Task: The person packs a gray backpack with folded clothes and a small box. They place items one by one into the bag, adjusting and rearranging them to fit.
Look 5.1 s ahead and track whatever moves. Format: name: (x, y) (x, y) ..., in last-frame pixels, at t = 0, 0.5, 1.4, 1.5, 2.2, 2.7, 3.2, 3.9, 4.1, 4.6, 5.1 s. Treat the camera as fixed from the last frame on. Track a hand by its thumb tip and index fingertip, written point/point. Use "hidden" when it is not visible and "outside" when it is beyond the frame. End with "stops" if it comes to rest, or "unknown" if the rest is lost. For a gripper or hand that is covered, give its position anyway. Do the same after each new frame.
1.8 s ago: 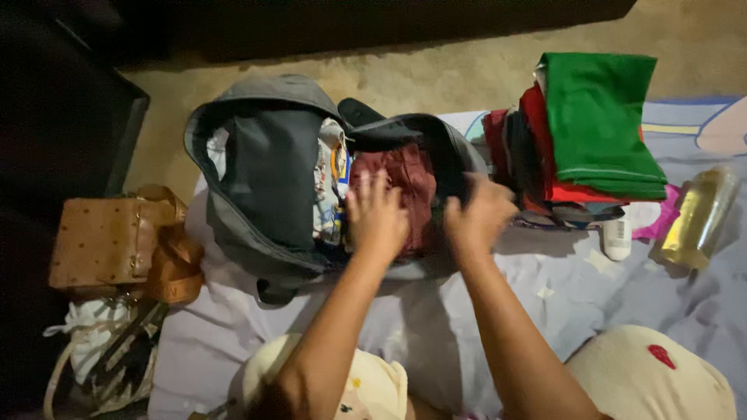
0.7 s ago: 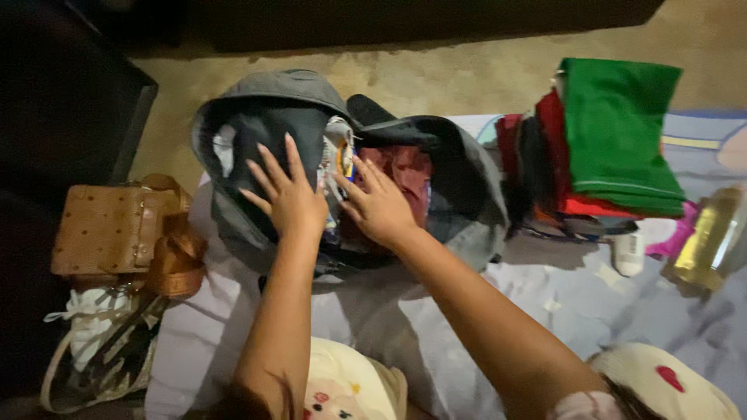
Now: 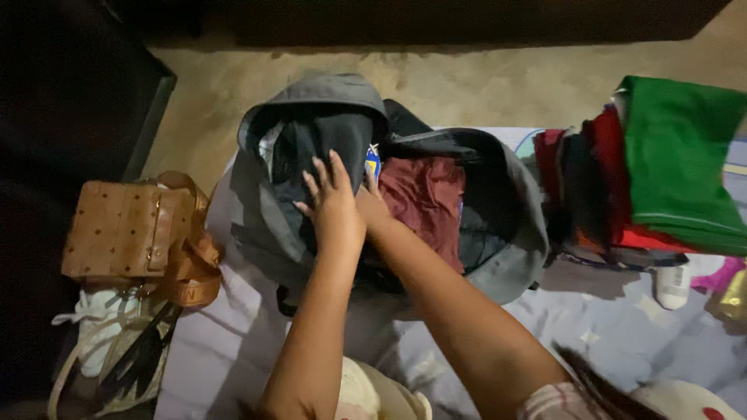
gray backpack: (388, 201) (380, 198) (375, 194) (375, 194) (376, 196) (376, 189) (384, 199) (393, 198) (393, 197) (394, 198) (424, 222)
maroon garment: (424, 208) (423, 211) (418, 210) (415, 210) (406, 210) (406, 210) (415, 220) (398, 211) stops
white and blue patterned cloth: (371, 167) (363, 190) (364, 175) (364, 173) (363, 170) (335, 159) (342, 178) (355, 211) stops
left hand: (349, 201)/(331, 153) (345, 203)/(327, 159) (378, 196)/(384, 160) (389, 216)/(386, 202) (352, 200)/(360, 175) (327, 176)/(330, 146) (375, 186)/(371, 164) (379, 188)/(350, 173) (428, 209)/(408, 175) (444, 219)/(436, 182) (439, 217)/(426, 179)
right hand: (330, 209)/(326, 178) (372, 226)/(367, 200) (414, 223)/(433, 185) (416, 225)/(430, 188) (520, 231)/(519, 203) (550, 231)/(545, 205) (538, 229)/(541, 194) (549, 221)/(547, 199) (554, 215)/(553, 199) (476, 240)/(493, 202) (562, 225)/(588, 183)

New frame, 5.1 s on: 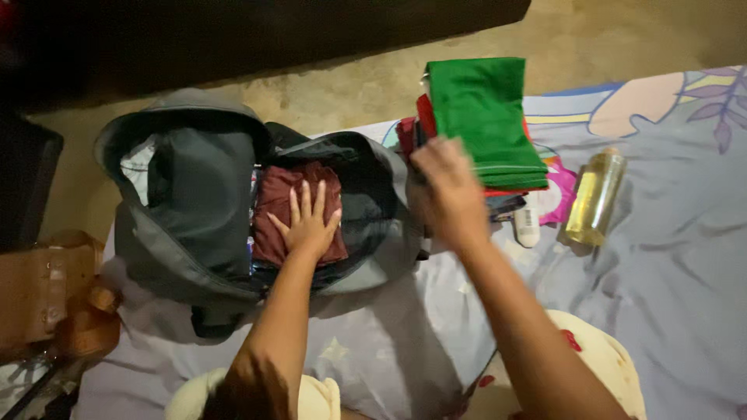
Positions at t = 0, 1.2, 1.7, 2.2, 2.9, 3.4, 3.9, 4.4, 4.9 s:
gray backpack: (259, 208) (259, 208) (259, 208) (259, 208) (259, 208) (265, 202) (267, 201) (268, 195) (272, 196)
folded green garment: (484, 123) (409, 186) (381, 231) (360, 262) hidden hidden (389, 276) (378, 276) (323, 241)
folded bright red garment: (430, 123) (430, 123) (482, 125) (392, 200) (377, 246) (315, 206) (378, 217) (373, 217) (363, 213)
left hand: (340, 214)/(322, 183) (383, 197)/(396, 193) (361, 244)/(374, 240) (325, 231)/(360, 226) (341, 242)/(353, 232) (278, 203)/(296, 193) (354, 209)/(360, 203) (367, 216)/(359, 188) (399, 232)/(391, 195)
right hand: (418, 197)/(421, 159) (458, 205)/(456, 155) (461, 155)/(460, 139) (388, 243)/(362, 213) (412, 238)/(408, 216) (397, 239)/(384, 222) (429, 263)/(416, 243) (415, 267)/(413, 249) (413, 248)/(417, 238)

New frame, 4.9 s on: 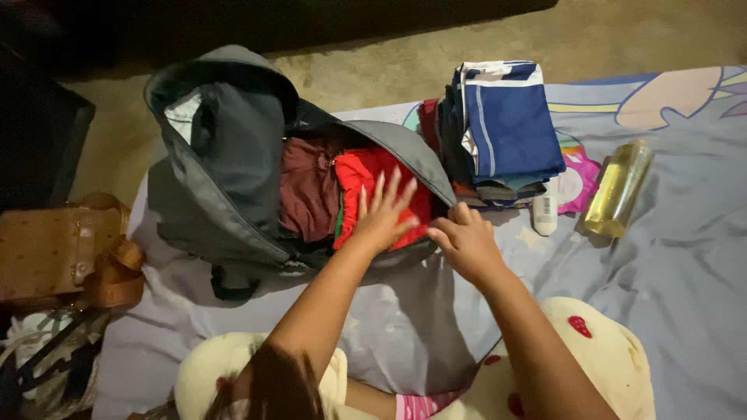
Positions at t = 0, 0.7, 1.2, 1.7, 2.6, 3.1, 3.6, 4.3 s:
gray backpack: (294, 170) (298, 179) (289, 178) (290, 172) (302, 195) stops
folded green garment: (340, 219) (340, 158) stops
folded bright red garment: (379, 196) (378, 198) (367, 201) (378, 201) (391, 209) (402, 211) stops
left hand: (413, 218)/(408, 180) (377, 195)/(368, 164) (361, 201)/(350, 170) (326, 214)/(307, 186) (397, 228)/(383, 193) (397, 198)/(389, 177) (448, 184)/(444, 161) (436, 168)/(440, 158)
right hand: (428, 233)/(432, 223) (403, 181)/(413, 180) (369, 219)/(372, 186) (400, 263)/(401, 252) (471, 185)/(494, 133) (477, 174)/(490, 132) (507, 137)/(511, 129) (476, 154)/(491, 131)

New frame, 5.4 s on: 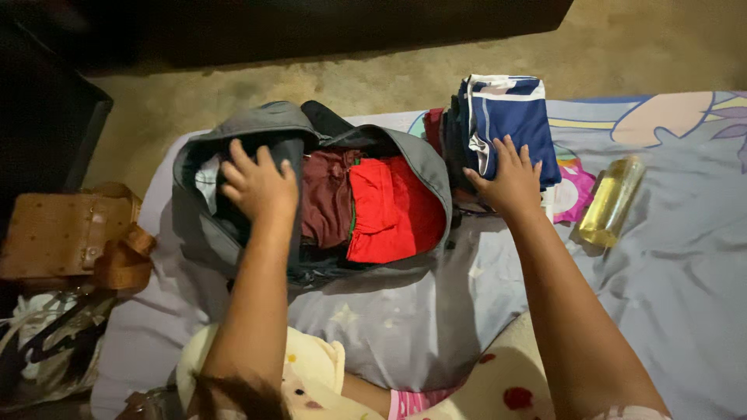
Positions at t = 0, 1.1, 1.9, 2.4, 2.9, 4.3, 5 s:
folded navy garment with white trim: (511, 128) (472, 147) (377, 199) (376, 207) (387, 206) (394, 198) (398, 224)
folded royal blue garment: hidden (511, 124) (511, 124) (511, 124) (511, 124) (509, 125) (413, 137)
left hand: (286, 163)/(264, 149) (449, 151)/(448, 136) (358, 193)/(352, 190) (358, 206)/(345, 203) (370, 204)/(353, 188) (402, 196)/(394, 164) (378, 150)/(413, 149)
right hand: (468, 174)/(499, 140) (498, 189)/(479, 147) (466, 175)/(462, 146) (404, 198)/(387, 171) (415, 199)/(410, 165) (462, 163)/(490, 122) (441, 181)/(431, 157)

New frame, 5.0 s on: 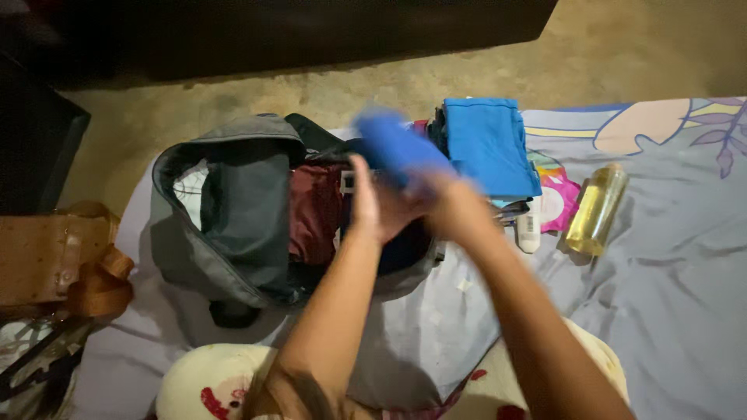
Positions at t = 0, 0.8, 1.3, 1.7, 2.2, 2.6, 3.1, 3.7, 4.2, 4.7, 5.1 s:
folded royal blue garment: (403, 152) (385, 218) (385, 207) (382, 208) (382, 202) (382, 210) (377, 203) stops
folded light blue garment: (490, 147) (490, 147) (490, 147) (490, 147) (490, 147) (490, 147) (495, 140) (484, 150) (404, 171) (386, 207) (383, 202)
left hand: (368, 164)/(402, 162) (359, 196)/(361, 197) (355, 182)/(342, 172) (367, 190)/(345, 164) (380, 196)/(379, 166) (381, 210)/(371, 177) (433, 180)/(428, 162) (442, 142)/(465, 143) (374, 185)/(373, 155) (362, 203)/(342, 171) (379, 190)/(373, 161)
right hand: (432, 195)/(422, 172) (411, 199)/(419, 181) (413, 193)/(423, 164) (408, 191)/(427, 159) (378, 193)/(387, 166) (383, 204)/(391, 173) (456, 189)/(473, 157) (478, 178)/(474, 171) (434, 169)/(449, 141) (411, 198)/(418, 172) (390, 186)/(392, 161)

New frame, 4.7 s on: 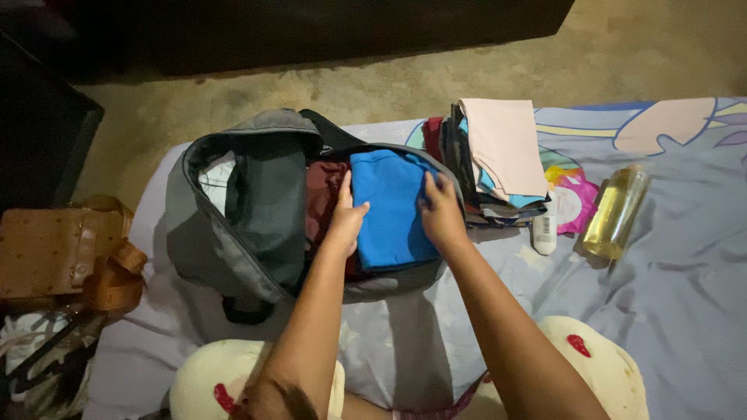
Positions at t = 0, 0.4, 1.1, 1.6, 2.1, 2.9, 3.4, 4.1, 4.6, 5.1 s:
maroon garment: (324, 202) (324, 202) (324, 202) (324, 202) (326, 209) (365, 179) (350, 185) (335, 190) (374, 183) (316, 164)
purple garment: hidden hidden hidden hidden hidden (330, 198) (312, 203) (304, 219) (297, 232) (297, 232)
left hand: (369, 204)/(349, 171) (387, 190)/(380, 160) (387, 199)/(384, 168) (336, 235)/(332, 193) (284, 226)/(266, 171) (297, 230)/(277, 176) (328, 211)/(323, 187) (305, 176)/(340, 171) (290, 226)/(301, 195) (239, 189)/(246, 177)
right hand: (420, 198)/(427, 172) (397, 186)/(400, 161) (390, 194)/(402, 164) (380, 214)/(380, 180) (345, 226)/(344, 195) (380, 185)/(375, 165) (361, 203)/(353, 187) (339, 221)/(354, 169) (396, 176)/(385, 161) (313, 199)/(313, 163)

